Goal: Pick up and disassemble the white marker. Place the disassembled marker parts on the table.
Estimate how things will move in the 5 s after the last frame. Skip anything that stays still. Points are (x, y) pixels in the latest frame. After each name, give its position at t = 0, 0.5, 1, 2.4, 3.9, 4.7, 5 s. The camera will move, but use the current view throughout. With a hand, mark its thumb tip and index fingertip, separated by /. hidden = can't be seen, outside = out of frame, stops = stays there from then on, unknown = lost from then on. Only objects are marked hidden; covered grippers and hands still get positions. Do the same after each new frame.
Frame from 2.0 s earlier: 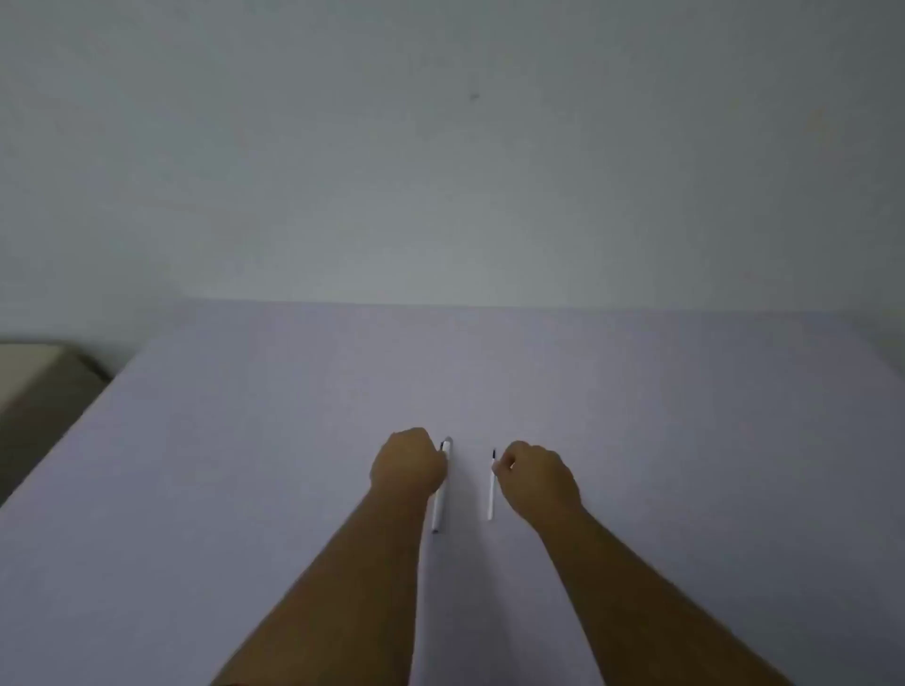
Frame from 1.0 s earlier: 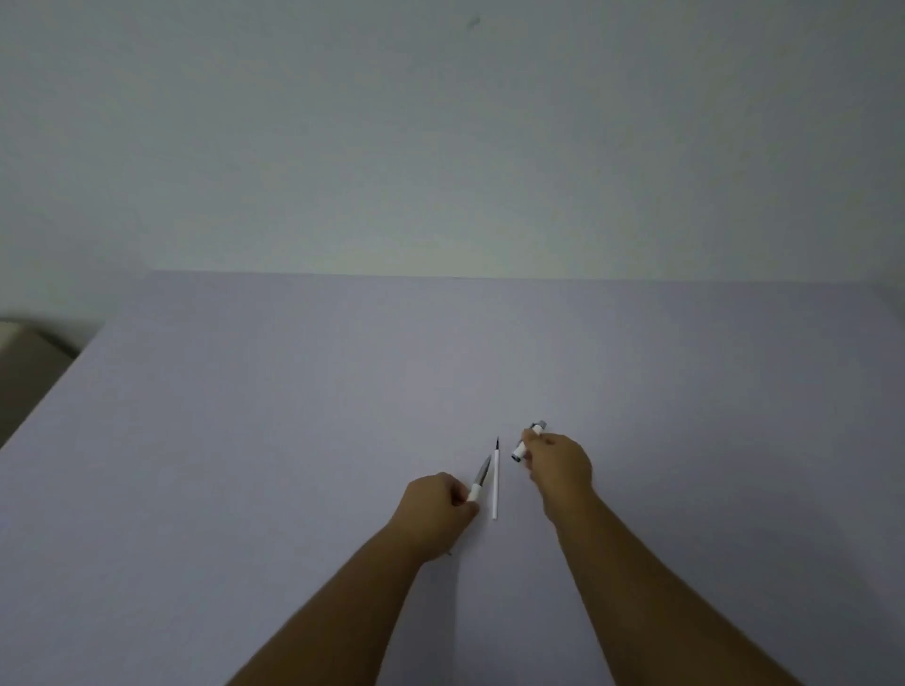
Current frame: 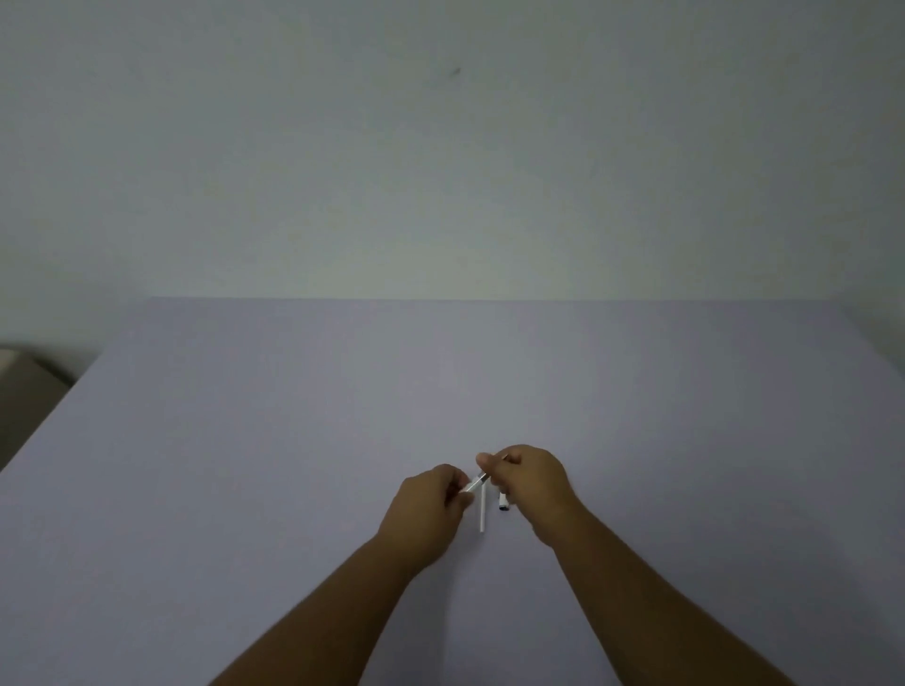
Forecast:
white marker barrel: (454, 502) (455, 492) (460, 503) (467, 496) (461, 517) (487, 514) (470, 516)
silver marker tip cone: (488, 472) (507, 469) (511, 482) (523, 472) (522, 490) stops
clear refill with black ink: hidden hidden hidden hidden (473, 467) (501, 464) (534, 489)
left hand: (467, 484)/(466, 491) (471, 478)/(474, 481) (475, 486)/(479, 490) (481, 481)/(485, 485) (466, 476)/(474, 481) (495, 471)/(502, 478) (476, 494)/(480, 484)
right hand: (477, 453)/(486, 474) (502, 472)/(499, 473) (496, 473)/(504, 489) (499, 466)/(502, 475) (525, 496)/(527, 509) (504, 449)/(502, 460) (538, 468)/(541, 485)

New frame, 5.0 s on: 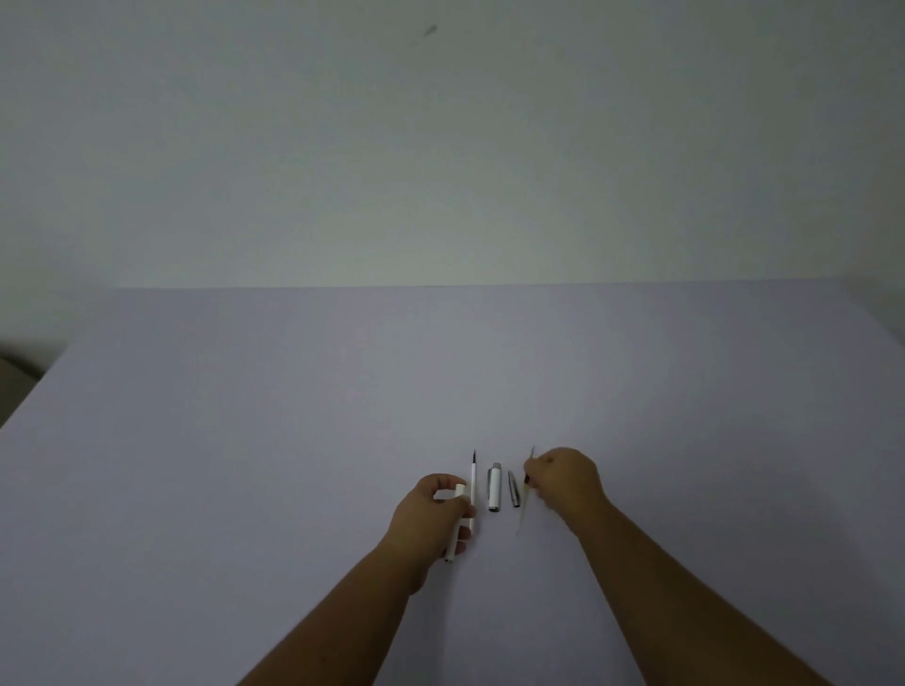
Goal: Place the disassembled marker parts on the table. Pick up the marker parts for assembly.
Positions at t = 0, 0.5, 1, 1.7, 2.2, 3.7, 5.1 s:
white marker barrel: (455, 523) (448, 525) (432, 525) (415, 515) (440, 521) (448, 504) (452, 507)
silver marker tip cone: (513, 489) (513, 489) (513, 489) (513, 489) (513, 489) (499, 430) (493, 465)
white pen refill: (472, 491) (472, 491) (473, 498) (456, 453) (465, 480) (466, 477) hidden
left hand: (463, 497)/(467, 487) (462, 505)/(454, 493) (444, 501)/(440, 499) (427, 508)/(426, 505) (452, 503)/(457, 501) (451, 501)/(461, 491) (465, 490)/(464, 493)
right hand: (530, 466)/(533, 485) (524, 468)/(544, 489) (466, 442)/(484, 442) (476, 411)/(472, 429) (485, 446)/(484, 461) (499, 429)/(490, 434) (476, 450)/(476, 465)

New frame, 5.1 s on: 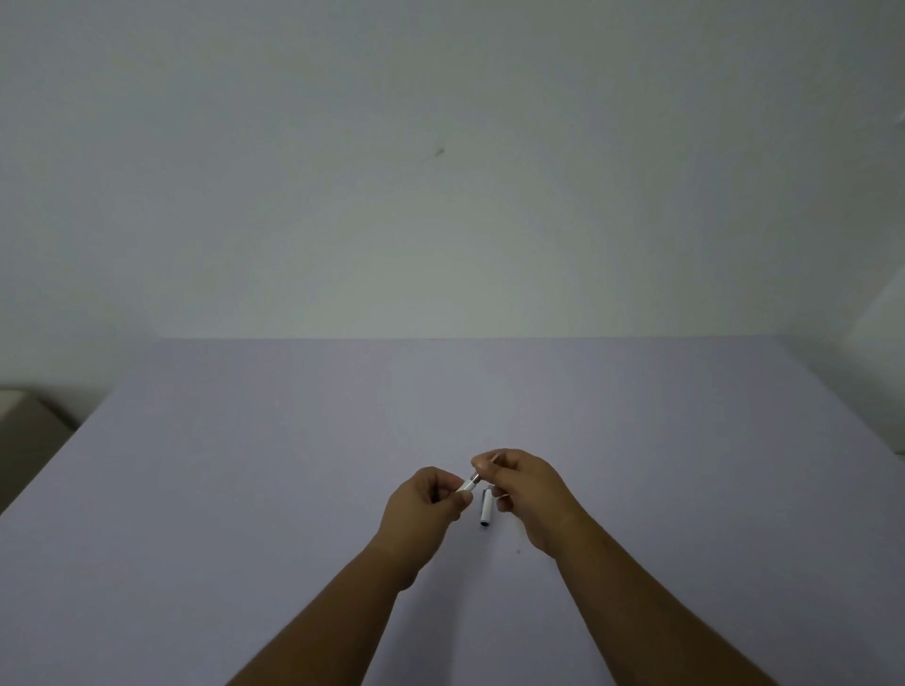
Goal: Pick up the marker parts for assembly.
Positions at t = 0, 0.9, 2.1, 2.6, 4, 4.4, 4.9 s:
white marker barrel: (454, 502) (469, 501) (480, 495) (482, 496) (471, 506) (440, 512) (437, 529)
white marker cap: (486, 506) (486, 506) (486, 506) (486, 506) (486, 506) (487, 505) (481, 464)
silver marker tip cone: (486, 465) (501, 470) (511, 465) (507, 459) (495, 456) (451, 467) (452, 480)
left hand: (465, 489)/(464, 491) (481, 488)/(478, 492) (491, 483)/(489, 486) (493, 482)/(493, 485) (478, 495)/(486, 500) (442, 503)/(455, 511) (439, 516)/(452, 525)
right hand: (473, 454)/(473, 467) (486, 459)/(496, 482) (490, 449)/(495, 472) (495, 448)/(492, 463) (482, 447)/(477, 445) (489, 483)/(495, 491) (478, 457)/(472, 468)

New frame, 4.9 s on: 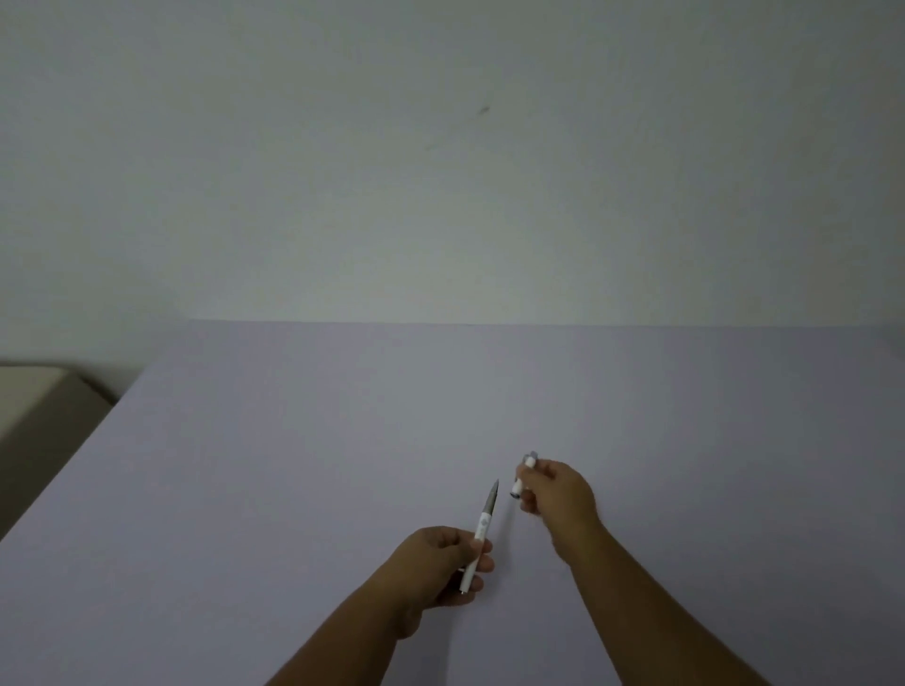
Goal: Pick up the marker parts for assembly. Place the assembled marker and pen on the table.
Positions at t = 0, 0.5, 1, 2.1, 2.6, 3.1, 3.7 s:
white marker barrel: (475, 553) (497, 564) (508, 573) (536, 551) (533, 556) stops
white marker cap: (525, 475) (522, 493) (525, 505) stops
left hand: (478, 537)/(492, 549) (496, 546)/(514, 559) (507, 553)/(521, 562) (536, 549)/(531, 538) (530, 546)/(520, 529) stops
right hand: (521, 467)/(514, 480) (511, 487)/(510, 496) (539, 474)/(533, 497) (555, 549)/(558, 551) stops

